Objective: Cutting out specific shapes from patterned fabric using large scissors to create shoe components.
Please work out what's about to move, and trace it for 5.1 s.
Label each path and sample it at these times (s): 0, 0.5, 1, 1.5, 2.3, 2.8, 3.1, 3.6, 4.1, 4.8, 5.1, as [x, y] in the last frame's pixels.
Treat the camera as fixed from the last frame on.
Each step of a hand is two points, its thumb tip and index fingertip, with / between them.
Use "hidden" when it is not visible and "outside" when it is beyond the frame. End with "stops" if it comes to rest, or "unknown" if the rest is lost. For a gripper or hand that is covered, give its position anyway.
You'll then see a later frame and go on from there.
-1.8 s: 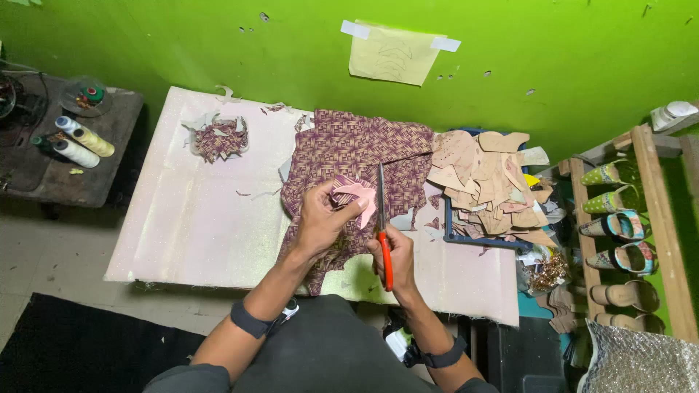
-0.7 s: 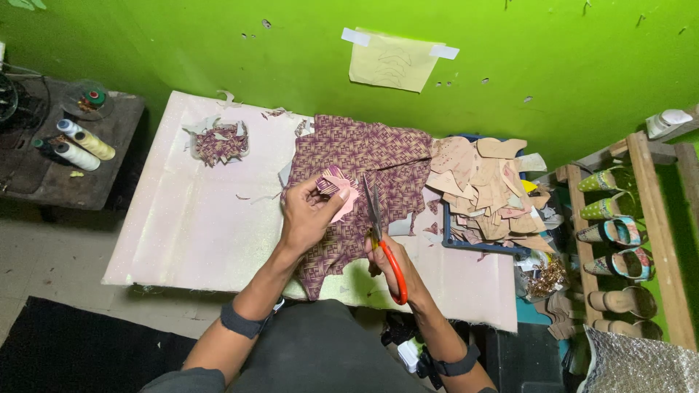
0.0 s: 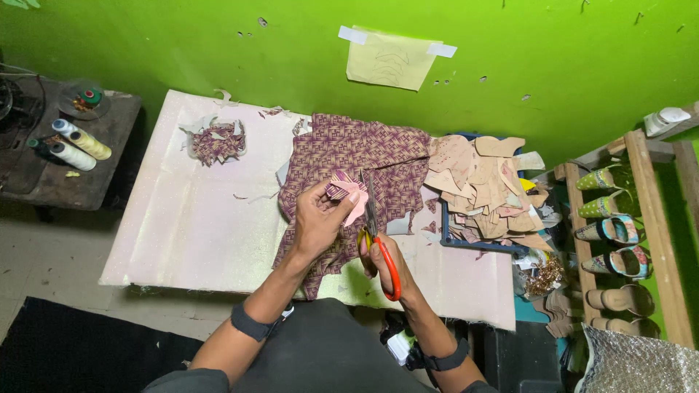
large scissors with orange and yellow handles: [374, 236] [379, 241] [381, 248] [382, 245] [385, 234] [401, 216] [399, 216] [373, 243] [374, 241] [380, 248] [379, 248]
pink template with patterned fabric piece: [349, 196] [349, 199] [344, 205] [350, 212] [357, 209] [362, 225] [359, 224] [349, 203] [352, 209] [347, 214] [350, 214]
left hand: [355, 196]/[356, 188] [353, 200]/[355, 191] [350, 207]/[351, 201] [357, 215]/[357, 209] [363, 211]/[365, 204] [363, 232]/[355, 222] [360, 221]/[357, 215] [350, 202]/[346, 206] [354, 205]/[350, 209] [351, 209]/[343, 217] [354, 208]/[347, 215]
right hand: [378, 245]/[365, 256] [378, 252]/[379, 264] [376, 265]/[389, 268] [377, 267]/[383, 258] [371, 245]/[376, 253] [370, 227]/[386, 223] [369, 225]/[385, 222] [373, 258]/[369, 263] [380, 256]/[372, 264] [377, 266]/[387, 269] [374, 270]/[385, 267]

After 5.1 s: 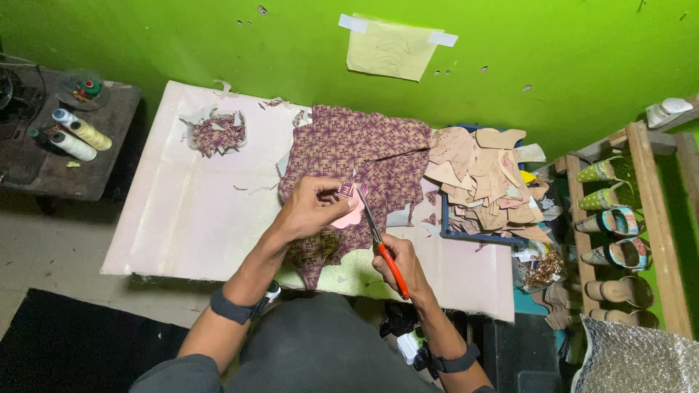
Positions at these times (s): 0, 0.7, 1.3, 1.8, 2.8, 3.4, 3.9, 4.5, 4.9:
large scissors with orange and yellow handles: [378, 241] [379, 239] [375, 242] [370, 236] [372, 211] [444, 184] [474, 170] [454, 174] [459, 173]
pink template with patterned fabric piece: [349, 206] [355, 212] [353, 213] [350, 212] [331, 229] [388, 183] [420, 162] stops
left hand: [353, 200]/[346, 208] [357, 207]/[344, 220] [355, 209]/[349, 216] [354, 210]/[350, 214] [337, 228]/[331, 226] [352, 171]/[360, 179] [428, 174]/[426, 168] [413, 179]/[410, 171] [419, 177]/[415, 158]
right hand: [373, 262]/[384, 260] [375, 255]/[378, 262] [375, 260]/[370, 257] [372, 255]/[368, 258] [346, 219]/[355, 214] [411, 191]/[426, 189] [439, 174]/[453, 172] [424, 183]/[438, 180] [426, 180]/[441, 177]

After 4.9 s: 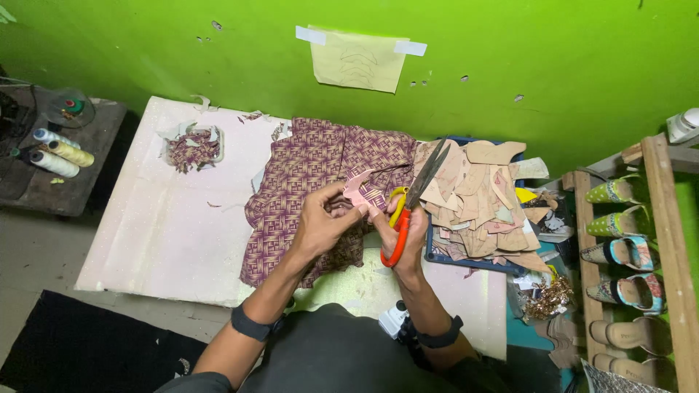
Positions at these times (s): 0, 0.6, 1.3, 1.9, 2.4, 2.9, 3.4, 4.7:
large scissors with orange and yellow handles: [410, 204] [381, 242] [376, 240] [378, 243] [380, 246] [379, 249] [414, 206] [412, 210]
pink template with patterned fabric piece: [362, 193] [343, 172] [350, 185] [352, 187] [349, 189] [348, 188] [352, 211] [357, 226]
left hand: [363, 209]/[362, 186] [344, 190]/[343, 181] [350, 202]/[344, 183] [350, 207]/[348, 174] [351, 210]/[348, 176] [349, 211]/[347, 174] [352, 234]/[354, 203] [357, 220]/[356, 215]
right hand: [373, 211]/[389, 208] [370, 257]/[377, 259] [370, 259]/[377, 261] [380, 263]/[383, 267] [378, 265]/[386, 272] [370, 268]/[382, 270] [384, 224]/[394, 215] [375, 222]/[393, 215]

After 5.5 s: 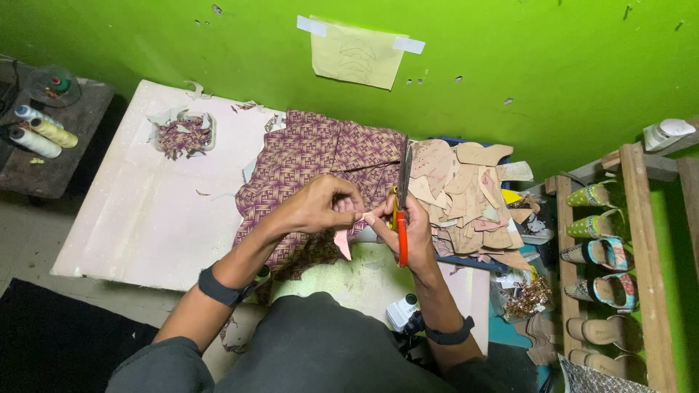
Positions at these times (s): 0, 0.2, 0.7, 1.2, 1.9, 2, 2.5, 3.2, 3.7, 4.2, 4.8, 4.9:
large scissors with orange and yellow handles: [401, 205] [398, 221] [389, 261] [388, 264] [387, 265] [386, 265] [387, 266] [383, 266] stops
pink template with patterned fabric piece: [346, 230] [331, 226] [312, 224] [330, 233] [330, 234] [330, 234] [330, 233] [331, 235] [333, 237] [337, 241] [339, 245] [341, 247]
left hand: [350, 217]/[357, 212] [339, 211]/[343, 210] [324, 217]/[334, 216] [346, 235]/[351, 235] [346, 235]/[353, 236] [345, 235]/[353, 235] [346, 235]/[352, 234] [347, 237]/[354, 235] [352, 242]/[358, 239] [356, 244]/[363, 241] [360, 249]/[367, 247] [362, 254]/[366, 250]
right hand: [369, 218]/[386, 211] [381, 234]/[391, 230] [395, 285]/[401, 276] [403, 290]/[402, 279] [402, 290]/[402, 277] [401, 291]/[402, 277] [403, 288]/[404, 283] [406, 296]/[402, 282] [405, 297]/[403, 280] [403, 297]/[402, 279] [401, 300]/[403, 277] [400, 304]/[398, 277]

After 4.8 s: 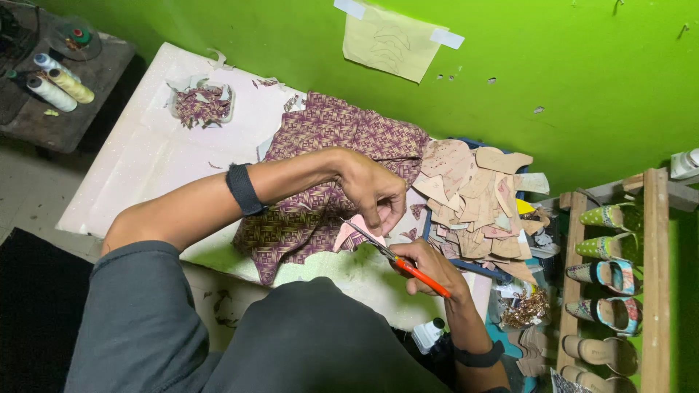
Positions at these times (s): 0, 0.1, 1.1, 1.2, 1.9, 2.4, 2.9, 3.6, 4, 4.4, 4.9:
large scissors with orange and yellow handles: [390, 255] [389, 256] [423, 235] [433, 217] [404, 193] [409, 214] [388, 237] [381, 237] [390, 243] [389, 241] [397, 229]
pink template with patterned fabric piece: [352, 229] [353, 231] [343, 187] [350, 193] [369, 198] [350, 178] [346, 173] [347, 183] [340, 177] [344, 185] [342, 186]
left hand: [373, 235]/[379, 234] [374, 241]/[378, 237] [352, 164]/[354, 163] [358, 173]/[358, 171] [368, 196]/[373, 183] [343, 180]/[351, 156] [340, 174]/[348, 150] [336, 179]/[350, 161] [329, 176]/[341, 152] [334, 183]/[345, 161] [333, 183]/[346, 161]
right hand: [409, 291]/[411, 268] [408, 294]/[406, 268] [405, 261]/[414, 245] [397, 234]/[414, 223] [370, 205]/[387, 201] [386, 222]/[402, 220] [386, 261]/[391, 258] [382, 263]/[384, 256] [405, 272]/[395, 263] [399, 272]/[393, 259] [380, 253]/[393, 239]

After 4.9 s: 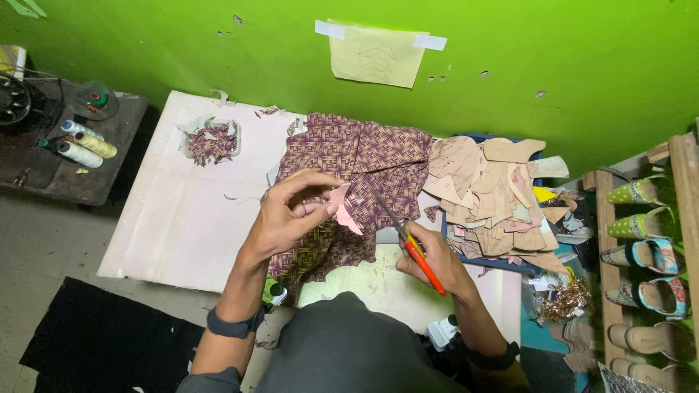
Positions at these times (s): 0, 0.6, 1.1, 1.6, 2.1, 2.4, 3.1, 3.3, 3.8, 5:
large scissors with orange and yellow handles: [406, 239] [398, 214] [404, 207] [403, 230] [391, 249] [386, 245] [379, 231] [378, 228] [378, 234] [404, 267]
pink template with patterned fabric piece: [341, 207] [364, 218] [367, 213] [338, 190] [339, 190] [344, 191] [359, 193] [359, 193] [361, 198] [347, 234]
left hand: [332, 207]/[341, 183] [355, 221]/[364, 189] [363, 222]/[364, 215] [337, 199]/[337, 192] [333, 200]/[336, 190] [340, 201]/[338, 179] [354, 204]/[340, 175] [357, 204]/[349, 183] [357, 207]/[353, 192] [344, 240]/[343, 234]
right hand: [391, 267]/[404, 249] [367, 227]/[386, 220] [372, 222]/[389, 215] [381, 241]/[396, 231] [391, 266]/[397, 271] [387, 261]/[391, 268] [372, 246]/[366, 238] [374, 246]/[361, 217] [373, 254]/[362, 225] [403, 282]/[413, 265]

